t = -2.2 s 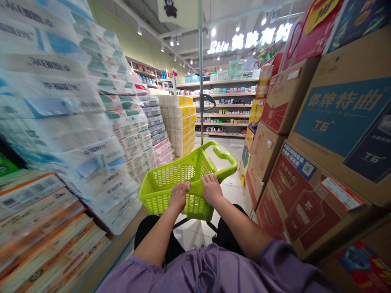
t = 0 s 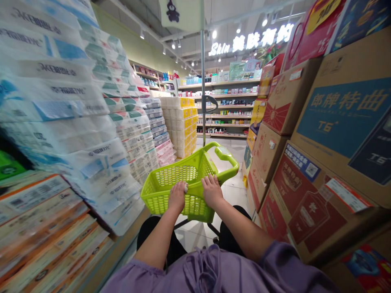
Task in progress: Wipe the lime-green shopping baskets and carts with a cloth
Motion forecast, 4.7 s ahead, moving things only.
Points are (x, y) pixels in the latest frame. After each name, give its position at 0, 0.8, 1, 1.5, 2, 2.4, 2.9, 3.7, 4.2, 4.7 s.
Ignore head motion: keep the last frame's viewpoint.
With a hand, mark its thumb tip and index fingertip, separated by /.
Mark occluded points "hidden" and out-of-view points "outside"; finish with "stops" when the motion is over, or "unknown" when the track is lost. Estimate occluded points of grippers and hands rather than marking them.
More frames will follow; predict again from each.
lime-green shopping cart with flag pole: (188, 184) (187, 185) (187, 184) (185, 182) (186, 180) (192, 177) (201, 176) (211, 175) (205, 174) (199, 174)
small white patterned cloth: (185, 188) (184, 188) (183, 188) (194, 182) (184, 183) (180, 181) (187, 180) (199, 178) hidden hidden
left hand: (180, 193)/(185, 183) (180, 193)/(185, 185) (178, 192)/(184, 184) (190, 187)/(195, 180) (182, 186)/(186, 181) (179, 185)/(184, 179) (183, 183)/(190, 177) (195, 182)/(200, 176) (179, 174)/(181, 170) (176, 175)/(178, 168)
right hand: (204, 190)/(202, 179) (203, 187)/(200, 178) (212, 176)/(212, 174) (206, 179)/(210, 180) (205, 179)/(212, 182) (194, 188)/(191, 186) (187, 192)/(176, 184) (205, 174)/(206, 176) (216, 174)/(218, 167) (200, 176)/(202, 170)

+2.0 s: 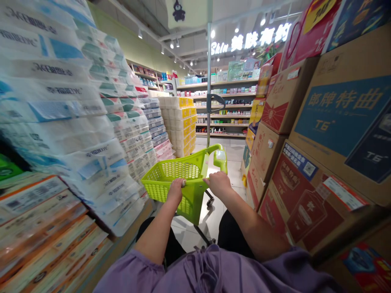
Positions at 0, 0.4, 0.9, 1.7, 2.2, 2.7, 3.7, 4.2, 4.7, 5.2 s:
lime-green shopping cart with flag pole: (185, 180) (190, 176) (199, 176) (210, 174) (204, 174) (198, 174) stops
small white patterned cloth: (183, 183) (179, 181) (185, 180) (197, 177) hidden hidden hidden hidden (188, 174) (190, 183)
left hand: (181, 186)/(185, 181) (178, 185)/(183, 179) (182, 183)/(188, 177) (194, 182)/(199, 175) (178, 174)/(180, 170) (175, 175)/(177, 168) (184, 173)/(188, 170) (189, 173)/(192, 171) (185, 173)/(190, 169) (179, 169)/(184, 162)
right hand: (204, 179)/(211, 181) (192, 188)/(190, 186) (185, 192)/(175, 184) (204, 174)/(205, 175) (215, 173)/(216, 167) (199, 176)/(200, 170) (196, 183)/(199, 178) (191, 187)/(189, 177) (187, 184)/(184, 174) (191, 187)/(187, 178)

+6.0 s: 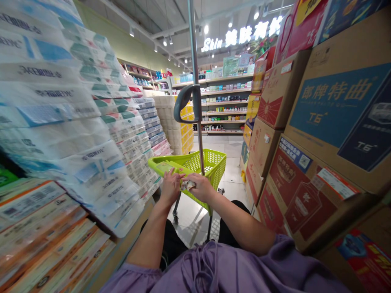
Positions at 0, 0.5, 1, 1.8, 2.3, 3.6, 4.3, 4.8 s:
lime-green shopping cart with flag pole: (196, 172) (198, 174) (197, 179) (199, 182) (200, 182) (196, 180) stops
small white patterned cloth: (187, 184) (181, 190) (191, 186) (190, 184) (186, 184) (201, 183) (205, 185) (187, 185)
left hand: (178, 175)/(185, 178) (162, 172)/(174, 177) (189, 180)/(181, 187) (174, 179)/(168, 183) (172, 180)/(164, 178) (185, 186)/(185, 178) (182, 187)/(183, 178) (183, 192)/(185, 180)
right hand: (190, 188)/(181, 181) (182, 196)/(174, 187) (192, 186)/(186, 182) (188, 185)/(185, 183) (185, 186)/(184, 185) (204, 185)/(200, 181) (206, 186)/(201, 180) (188, 183)/(183, 178)

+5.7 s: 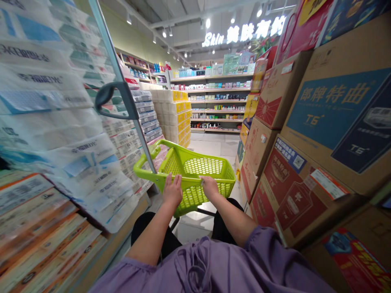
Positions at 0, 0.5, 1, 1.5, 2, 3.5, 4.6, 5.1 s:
lime-green shopping cart with flag pole: (189, 177) (187, 177) (184, 170) (180, 171) (179, 169) (186, 169) (189, 171) (188, 173)
small white patterned cloth: (202, 181) (202, 184) (212, 182) (196, 188) hidden hidden (187, 196) (178, 195)
left hand: (180, 188)/(180, 176) (176, 187)/(178, 176) (180, 185)/(181, 173) (186, 192)/(190, 181) (177, 193)/(179, 181) (181, 203)/(184, 190) (188, 201)/(185, 195) (175, 204)/(171, 200)
right hand: (204, 182)/(198, 177) (205, 184)/(200, 178) (214, 183)/(209, 177) (198, 190)/(196, 186) (192, 198)/(192, 198) (198, 196)/(194, 193) (188, 196)/(184, 195) (182, 198)/(177, 196)

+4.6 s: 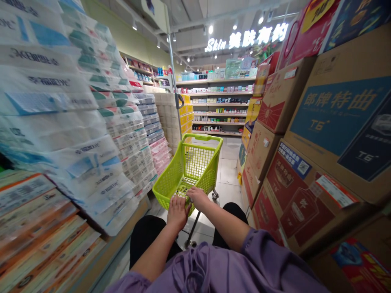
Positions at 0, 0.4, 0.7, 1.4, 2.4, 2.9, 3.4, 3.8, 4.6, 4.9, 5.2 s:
lime-green shopping cart with flag pole: (191, 173) (190, 175) (189, 179) (186, 180) (190, 184) stops
small white patterned cloth: (188, 199) (180, 199) (181, 195) (185, 186) (201, 186) (194, 193) (182, 196) (185, 195) (213, 179) (199, 187) (188, 190)
left hand: (189, 205)/(186, 198) (176, 207)/(172, 203) (161, 202)/(160, 202) (174, 195)/(174, 191) (171, 198)/(173, 191) (172, 198)/(173, 191) stops
right hand: (189, 200)/(185, 199) (183, 202)/(178, 199) (210, 185)/(204, 183) (188, 189)/(185, 186) (207, 192)/(199, 185) (197, 197)/(190, 193) (183, 201)/(177, 195) (188, 199)/(183, 194) (215, 180)/(210, 177) (202, 188)/(197, 184) (191, 192)/(186, 188)

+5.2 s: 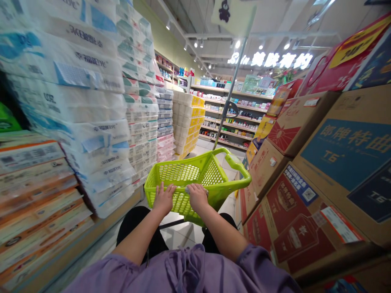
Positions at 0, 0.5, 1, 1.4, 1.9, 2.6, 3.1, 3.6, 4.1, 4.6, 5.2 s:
small white patterned cloth: (188, 190) (196, 186) (188, 191) (195, 186) (195, 189) (193, 179) (195, 182) (191, 184) (193, 186) (201, 182) (197, 186)
left hand: (169, 197)/(176, 187) (192, 197)/(197, 184) (186, 189)/(192, 183) (192, 194)/(196, 181) (187, 184)/(189, 179) (182, 171)/(186, 172) (183, 176)/(185, 179) (178, 168)/(186, 171) (177, 180)/(176, 172) (184, 187)/(186, 182) (184, 178)/(184, 180)
right hand: (191, 193)/(187, 188) (197, 185)/(194, 180) (200, 194)/(199, 188) (203, 193)/(200, 186) (203, 194)/(200, 188) (209, 176)/(209, 180) (210, 174)/(211, 176) (201, 175)/(197, 180) (210, 173)/(211, 170) (218, 177)/(218, 166) (213, 177)/(214, 181)

